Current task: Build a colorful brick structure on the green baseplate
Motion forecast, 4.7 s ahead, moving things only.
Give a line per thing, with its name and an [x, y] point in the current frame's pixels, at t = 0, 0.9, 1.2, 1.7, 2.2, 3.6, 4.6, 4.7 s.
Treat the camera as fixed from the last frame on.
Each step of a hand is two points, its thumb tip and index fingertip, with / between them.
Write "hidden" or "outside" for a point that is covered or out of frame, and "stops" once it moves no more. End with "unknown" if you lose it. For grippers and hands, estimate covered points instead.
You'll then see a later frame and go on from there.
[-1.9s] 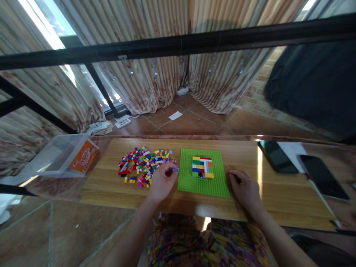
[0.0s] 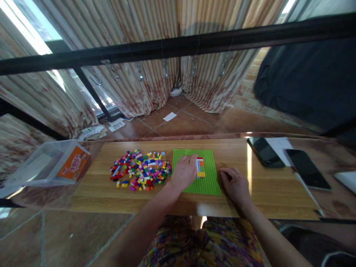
left hand: [194, 167]/[198, 157] [193, 167]/[196, 163] [193, 166]/[196, 164] [193, 165]/[195, 160] [191, 162]/[192, 154] [166, 154]/[168, 152] [127, 179]/[132, 175] [135, 178]/[139, 173]

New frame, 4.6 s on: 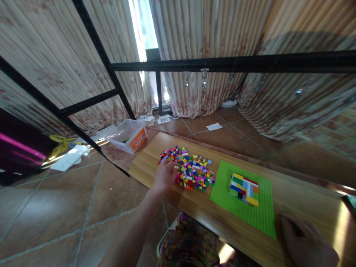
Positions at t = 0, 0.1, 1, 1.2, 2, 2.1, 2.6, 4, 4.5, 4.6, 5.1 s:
left hand: [174, 168]/[178, 166] [180, 170]/[184, 168] [182, 167]/[181, 165] [183, 167]/[181, 165] [235, 182]/[234, 177] [233, 182]/[233, 177] [235, 185]/[234, 182] [235, 179]/[233, 181] [234, 170]/[230, 176] [231, 169]/[227, 175] [170, 171]/[169, 171]

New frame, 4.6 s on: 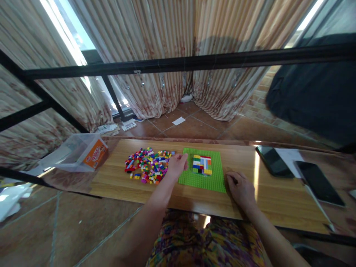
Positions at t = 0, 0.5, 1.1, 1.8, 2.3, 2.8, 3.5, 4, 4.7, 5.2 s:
long red brick: hidden hidden hidden [136, 169] [149, 166] [171, 170] [165, 172] [196, 163] [199, 164] [200, 164]
left hand: [187, 156]/[186, 162] [135, 176]/[135, 177] [129, 171]/[129, 169] [136, 173]/[138, 168] [150, 169]/[151, 166] [171, 175]/[172, 173] [164, 175]/[165, 173] [193, 163]/[195, 165] [195, 162]/[196, 165] [196, 161]/[194, 162]

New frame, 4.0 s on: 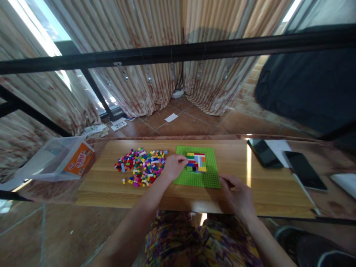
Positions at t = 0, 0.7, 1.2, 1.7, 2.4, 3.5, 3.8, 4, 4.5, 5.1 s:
left hand: [186, 162]/[189, 163] [189, 160]/[190, 163] [190, 159]/[188, 159] [191, 159]/[188, 160] [162, 164]/[162, 166] [125, 170]/[125, 168] [123, 173]/[126, 170] [127, 173]/[128, 168] [132, 175]/[133, 170] [149, 174]/[153, 169]
right hand: [221, 180]/[218, 178] [219, 173]/[215, 171] [200, 159]/[203, 156] [198, 158]/[204, 155] [223, 160]/[224, 158] [209, 168]/[209, 161] stops

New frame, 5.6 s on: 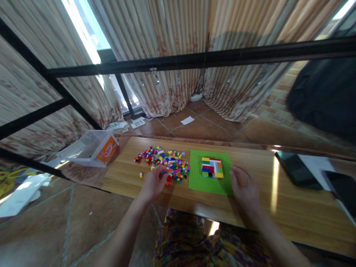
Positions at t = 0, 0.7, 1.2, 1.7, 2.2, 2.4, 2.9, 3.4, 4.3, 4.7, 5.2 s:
long light blue brick: [164, 173] [175, 205] [167, 202] [189, 189] [208, 178] [207, 173] stops
left hand: [168, 174]/[169, 175] [176, 203]/[175, 201] [166, 197]/[165, 198] [185, 186]/[184, 192] [204, 174]/[205, 178] [200, 170]/[203, 173] [204, 172]/[206, 174] [204, 171]/[206, 174] [188, 175]/[189, 171] [154, 185]/[156, 181] [167, 186]/[170, 184]
right hand: [229, 173]/[228, 168] [178, 196]/[177, 203] [171, 168]/[170, 165] [192, 198]/[187, 194] [212, 179]/[209, 178] [214, 174]/[211, 174] [214, 174]/[211, 174] [213, 173]/[210, 174] [241, 178]/[238, 173] [245, 184]/[243, 181] [245, 185]/[243, 182]

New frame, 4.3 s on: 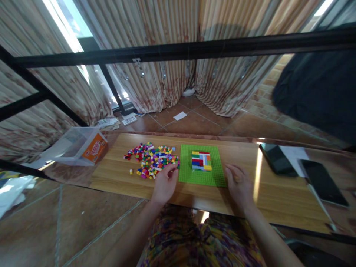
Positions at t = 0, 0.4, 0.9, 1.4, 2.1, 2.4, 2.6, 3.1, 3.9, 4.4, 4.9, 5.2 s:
small orange brick: hidden hidden [158, 179] [171, 170] [199, 160] [200, 163] [201, 162] [201, 163] hidden hidden hidden [202, 165]
left hand: [177, 170]/[178, 166] [143, 182]/[146, 177] [157, 182]/[160, 179] [174, 172]/[174, 171] [199, 163]/[202, 163] [201, 162]/[204, 164] [200, 161]/[203, 162] [200, 162]/[203, 160] [203, 166]/[205, 167] [207, 178]/[215, 170] [200, 174]/[210, 162] [168, 177]/[171, 165]
right hand: [227, 170]/[224, 166] [231, 175]/[230, 173] stops

